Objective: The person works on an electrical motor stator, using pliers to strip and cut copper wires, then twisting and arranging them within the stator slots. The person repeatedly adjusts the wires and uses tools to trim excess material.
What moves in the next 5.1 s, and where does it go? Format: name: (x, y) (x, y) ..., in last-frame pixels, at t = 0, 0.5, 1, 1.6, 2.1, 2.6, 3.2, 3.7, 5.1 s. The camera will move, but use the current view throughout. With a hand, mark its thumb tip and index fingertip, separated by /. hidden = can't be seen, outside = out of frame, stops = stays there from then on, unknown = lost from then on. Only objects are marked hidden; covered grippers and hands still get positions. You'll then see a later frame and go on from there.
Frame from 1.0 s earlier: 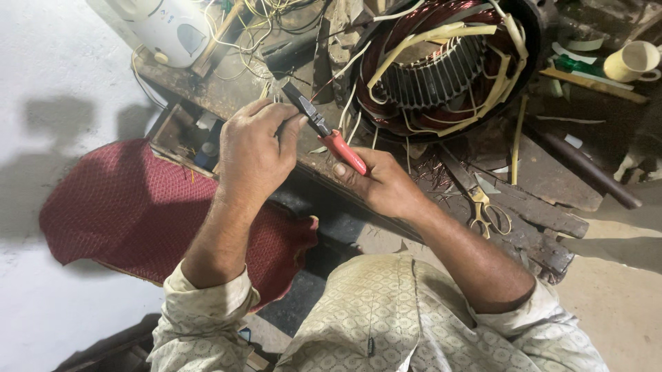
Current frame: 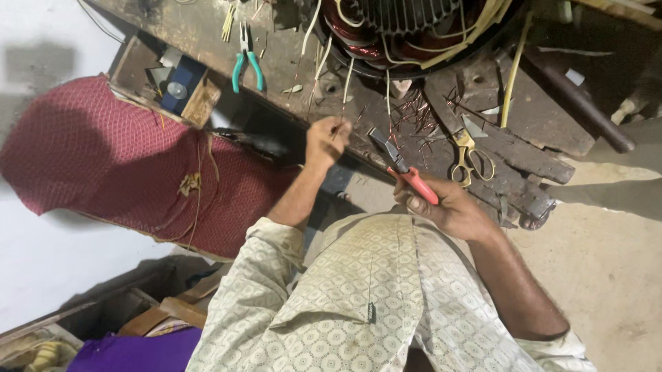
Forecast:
red-handled combination pliers: (402, 169) (403, 119) (319, 19) outside (281, 3) (325, 72) (460, 191) (507, 158) (506, 164)
left hand: (353, 122)/(351, 120) (307, 95)/(301, 81) outside outside outside outside (420, 188)/(426, 182) (443, 167)/(441, 126) (360, 155)/(361, 157)
right hand: (407, 206)/(398, 194) (402, 157)/(392, 138) (319, 78)/(306, 61) (300, 59)/(289, 49) (294, 63)/(291, 80) (336, 123)/(333, 108) (443, 218)/(449, 220) (492, 190)/(510, 175) (508, 135)/(522, 122)

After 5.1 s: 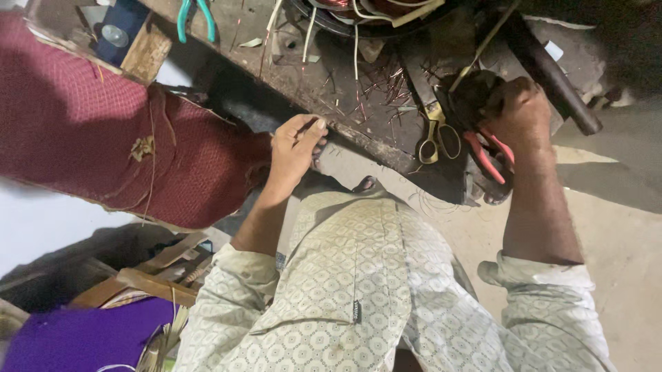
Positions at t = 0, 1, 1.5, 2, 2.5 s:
small dark rag: (476, 96) (491, 119) (438, 125) (389, 144) (369, 135)
left hand: (323, 123)/(325, 125) (303, 100)/(291, 117) (335, 111)/(338, 107) (361, 82)/(370, 89) (366, 89)/(371, 94)
right hand: (478, 109)/(494, 96) (482, 104)/(494, 107) (434, 128)/(444, 112) (394, 128)/(393, 110) (367, 120)/(365, 112)

